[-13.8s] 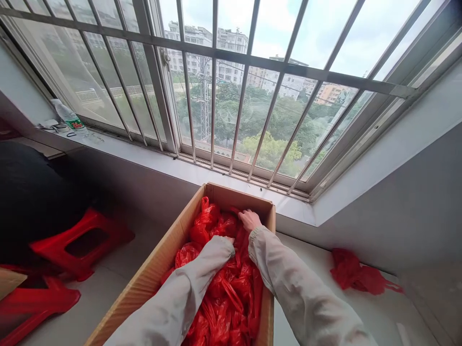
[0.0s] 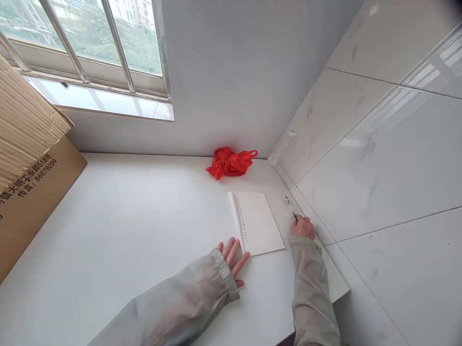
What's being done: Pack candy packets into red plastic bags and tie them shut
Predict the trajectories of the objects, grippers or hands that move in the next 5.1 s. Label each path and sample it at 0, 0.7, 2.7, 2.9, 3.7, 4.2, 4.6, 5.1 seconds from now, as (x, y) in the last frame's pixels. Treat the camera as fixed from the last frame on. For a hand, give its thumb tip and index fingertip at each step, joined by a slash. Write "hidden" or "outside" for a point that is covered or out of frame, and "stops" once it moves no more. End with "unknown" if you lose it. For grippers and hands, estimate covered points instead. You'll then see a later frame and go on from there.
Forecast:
red plastic bag with candy packets: (221, 163) (221, 163) (221, 163) (221, 163) (221, 163) (199, 184) (152, 228) (158, 234)
small knotted red plastic bag: (240, 163) (240, 163) (240, 163) (240, 163) (240, 163) (224, 183) (192, 198) (223, 169)
white notepad: (256, 223) (275, 204) (272, 215) stops
black and clear pen: (292, 210) (296, 209) (293, 224) stops
left hand: (248, 286)/(249, 252) (268, 253)/(268, 225) unknown

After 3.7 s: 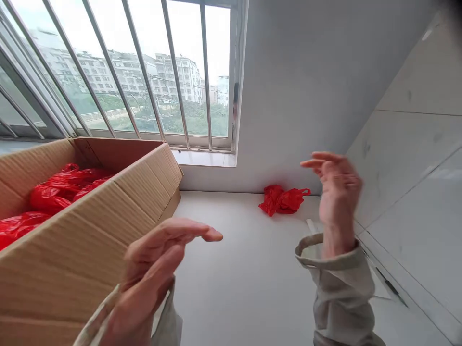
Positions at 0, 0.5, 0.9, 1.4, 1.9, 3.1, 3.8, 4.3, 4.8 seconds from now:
red plastic bag with candy packets: (272, 200) (256, 212) (224, 247) (231, 253) (234, 258) (233, 255) (230, 257) stops
small knotted red plastic bag: (292, 200) (279, 212) (253, 225) (278, 199) stops

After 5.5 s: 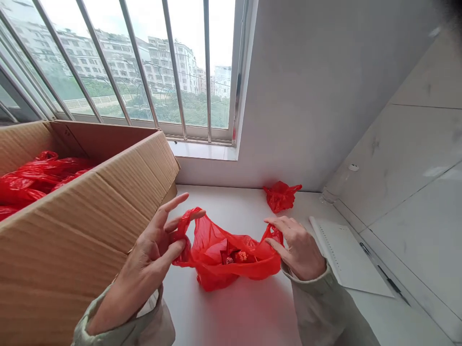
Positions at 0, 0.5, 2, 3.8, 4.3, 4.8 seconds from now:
red plastic bag with candy packets: (230, 258) (235, 244) (244, 245) (232, 259) (229, 256) (234, 255)
right hand: (272, 235)/(265, 224) (306, 217)/(306, 211) (253, 287)/(248, 288) (255, 278)/(243, 238) (225, 267)/(217, 248) (244, 257)/(232, 244)

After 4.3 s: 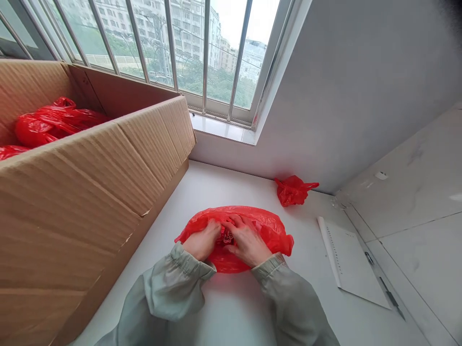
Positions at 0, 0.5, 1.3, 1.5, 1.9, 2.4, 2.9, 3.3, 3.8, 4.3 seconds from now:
red plastic bag with candy packets: (235, 236) (240, 236) (249, 238) stops
small red candy packet: (226, 235) (230, 237) (244, 231) (243, 232) (246, 234) (245, 235) (249, 231) (247, 224) (243, 226) (242, 221)
left hand: (213, 229)/(220, 233) (217, 240)/(227, 231) (250, 231)/(244, 233) (249, 226)/(244, 231) (254, 228)/(251, 232) (251, 224)/(247, 230) (253, 230)/(243, 234) (248, 223)/(237, 226) (247, 219)/(241, 224) (244, 226)/(239, 222)
right hand: (229, 245)/(223, 227) (248, 240)/(237, 226) (247, 237)/(248, 240) (247, 235)/(249, 239) (249, 238)/(252, 241) (248, 228)/(252, 233) (253, 224)/(255, 229) (251, 227)/(255, 230) (247, 228)/(251, 231) (249, 222)/(249, 220)

